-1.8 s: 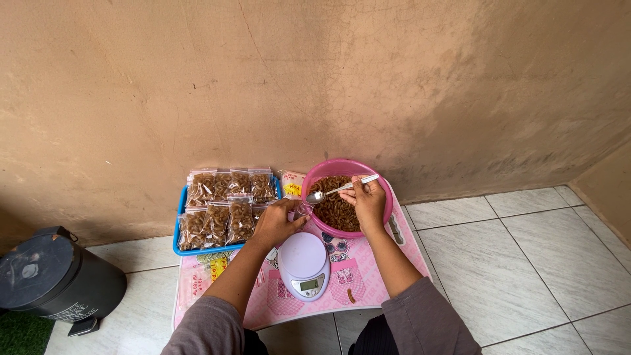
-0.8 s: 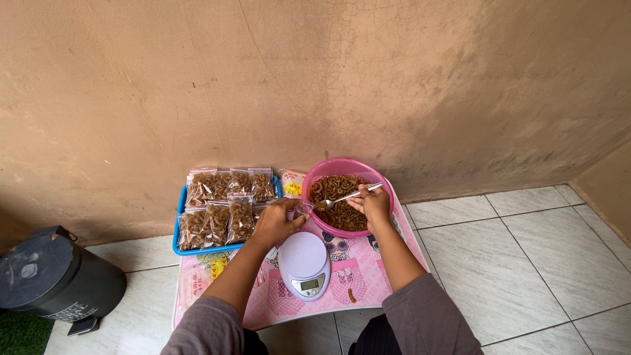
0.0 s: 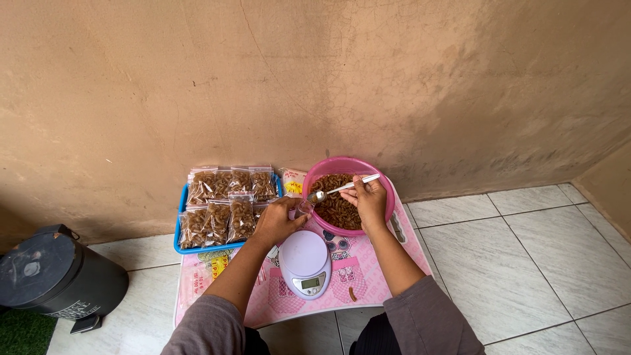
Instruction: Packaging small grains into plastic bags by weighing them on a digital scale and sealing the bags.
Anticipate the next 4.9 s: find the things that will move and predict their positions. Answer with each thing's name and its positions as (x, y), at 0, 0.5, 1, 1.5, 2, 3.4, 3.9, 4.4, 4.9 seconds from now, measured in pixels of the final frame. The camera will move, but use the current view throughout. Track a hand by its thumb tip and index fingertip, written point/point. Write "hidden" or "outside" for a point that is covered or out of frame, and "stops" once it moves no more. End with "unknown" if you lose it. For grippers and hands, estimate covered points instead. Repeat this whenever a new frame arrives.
metal spoon: (342, 187) (341, 188) (341, 187) (350, 185) (349, 199) (347, 186) (347, 185) (343, 186) (362, 191)
right hand: (359, 178)/(357, 179) (358, 177)/(356, 178) (358, 176)/(356, 177) (366, 176)/(364, 176) (357, 188)/(356, 189) (365, 175)/(363, 176) (362, 175)/(360, 176) (358, 175)/(356, 176) (377, 180)/(375, 180)

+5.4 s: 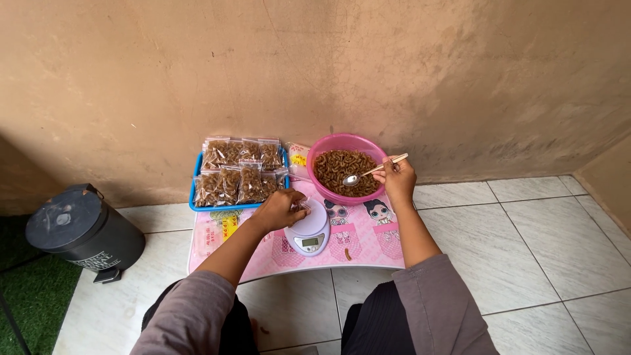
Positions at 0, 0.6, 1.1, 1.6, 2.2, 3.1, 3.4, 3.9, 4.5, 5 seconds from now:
metal spoon: (375, 170) (390, 181) (388, 179) (381, 179) (379, 177) (363, 166) (340, 156) (329, 157) (349, 158) (365, 157)
small clear zip bag of grains: (302, 207) (313, 215) (306, 221) (306, 221) (306, 221) (309, 196) (300, 173) (298, 167) (293, 168) (300, 195)
left hand: (304, 214)/(303, 202) (318, 222)/(313, 202) (267, 187)/(258, 177) (265, 191)/(256, 180) (292, 205)/(284, 195) (318, 203)/(312, 195) (307, 186)/(305, 176) (303, 176)/(301, 164) (300, 178)/(295, 170) (306, 204)/(304, 198)
right hand: (389, 159)/(387, 159) (404, 168)/(402, 168) (403, 168)/(401, 168) (395, 167)/(394, 167) (394, 165)/(393, 164) (380, 153)/(379, 154) (352, 146)/(351, 146) (342, 147)/(341, 150) (362, 149)/(362, 150) (375, 148)/(375, 148)

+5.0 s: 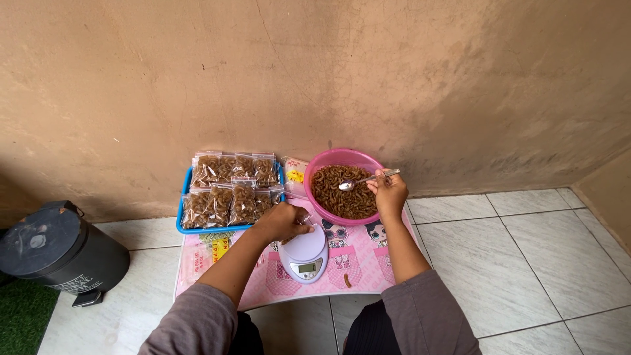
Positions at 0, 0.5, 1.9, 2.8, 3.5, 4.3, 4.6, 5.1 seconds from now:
metal spoon: (369, 179) (373, 191) (380, 197) (369, 193) (335, 178) (333, 185) (352, 179) (370, 182)
small clear zip bag of grains: (301, 222) (310, 235) (306, 246) (314, 231) (299, 195) (294, 195) (292, 197) (300, 229)
left hand: (308, 231)/(304, 223) (316, 244)/(310, 228) (269, 223)/(263, 212) (319, 242)/(312, 227) (306, 206)/(298, 194) (300, 205)/(295, 194) (297, 207)/(291, 196) (299, 239)/(296, 227)
right hand: (380, 171)/(379, 170) (386, 180)/(385, 179) (391, 187)/(391, 185) (380, 182)/(379, 181) (347, 170)/(345, 169) (348, 175)/(345, 178) (369, 171)/(368, 171) (382, 173)/(381, 172)

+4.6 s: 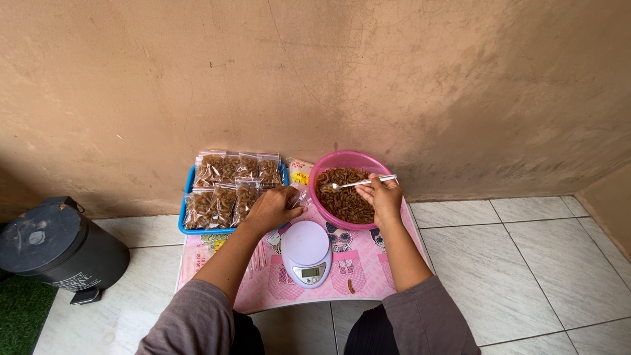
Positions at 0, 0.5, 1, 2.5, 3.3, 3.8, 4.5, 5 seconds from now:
metal spoon: (358, 183) (376, 187) (382, 195) (389, 203) (368, 195) (331, 186) (330, 189) (373, 182)
small clear zip bag of grains: (297, 200) (304, 233) (312, 242) (308, 249) (309, 230) (293, 204) (286, 203) (301, 225)
left hand: (301, 211)/(295, 199) (303, 243)/(300, 231) (316, 252)/(310, 230) (296, 235)/(284, 220) (316, 237)/(307, 227) (300, 214)/(293, 201) (289, 215)/(286, 201) (301, 236)/(299, 222)
right hand: (375, 175)/(374, 176) (388, 179)/(387, 177) (395, 185)/(394, 184) (403, 193)/(401, 191) (384, 182)/(383, 182) (343, 176)/(341, 175) (347, 176)/(346, 178) (386, 173)/(385, 172)

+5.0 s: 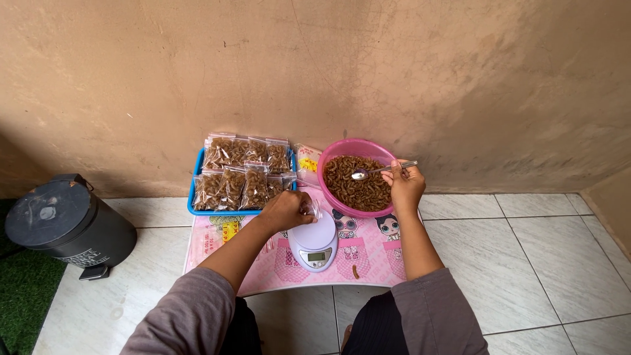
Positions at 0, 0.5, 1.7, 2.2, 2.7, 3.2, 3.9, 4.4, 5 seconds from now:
metal spoon: (383, 170) (389, 177) (392, 194) (388, 187) (375, 174) (340, 171) (324, 172) (336, 175) (385, 171)
small clear zip bag of grains: (309, 210) (312, 224) (315, 231) (319, 224) (320, 209) (300, 194) (294, 188) (294, 189) (313, 216)
left hand: (309, 220)/(306, 207) (322, 229)/(314, 205) (288, 205)/(278, 195) (321, 233)/(313, 211) (329, 217)/(317, 210) (309, 199)/(302, 202) (301, 198)/(296, 182) (299, 201)/(293, 186) (317, 228)/(311, 216)
right hand: (397, 161)/(396, 161) (402, 168)/(401, 167) (402, 182)/(401, 180) (398, 175)/(396, 174) (388, 163)/(386, 163) (353, 159)/(350, 161) (338, 162)/(336, 162) (355, 164)/(353, 166) (399, 163)/(397, 162)

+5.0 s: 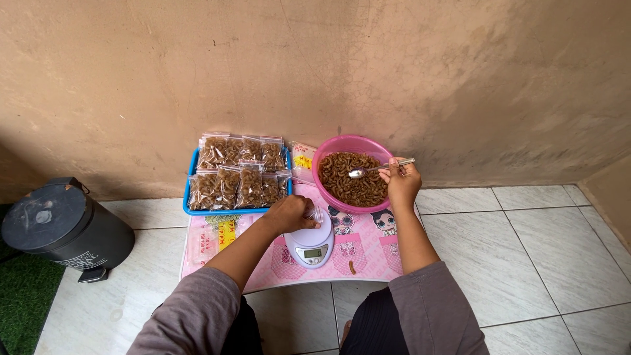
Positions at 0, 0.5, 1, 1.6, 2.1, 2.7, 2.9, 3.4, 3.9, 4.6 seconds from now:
metal spoon: (381, 168) (390, 174) (388, 180) (386, 181) (368, 179) (350, 174) (349, 172) (350, 168) (352, 163) (352, 163)
small clear zip bag of grains: (311, 214) (304, 221) (304, 221) (304, 221) (304, 221) (304, 217) (305, 215) (295, 204) (304, 175) (298, 165)
left hand: (314, 227)/(308, 214) (308, 211)/(300, 196) (269, 186)/(262, 183) (271, 187)/(264, 185) (286, 190)/(280, 186) (313, 214)/(310, 205) (313, 223)/(311, 209) (306, 205)/(302, 200) (308, 161)/(303, 162) (301, 167)/(294, 157)
right hand: (395, 159)/(393, 159) (406, 165)/(404, 164) (403, 170)/(401, 169) (400, 171)/(398, 170) (377, 166)/(377, 166) (347, 170)/(353, 169) (347, 170)/(352, 172) (346, 170)/(343, 169) (308, 182)/(308, 177) (296, 179)/(300, 177)

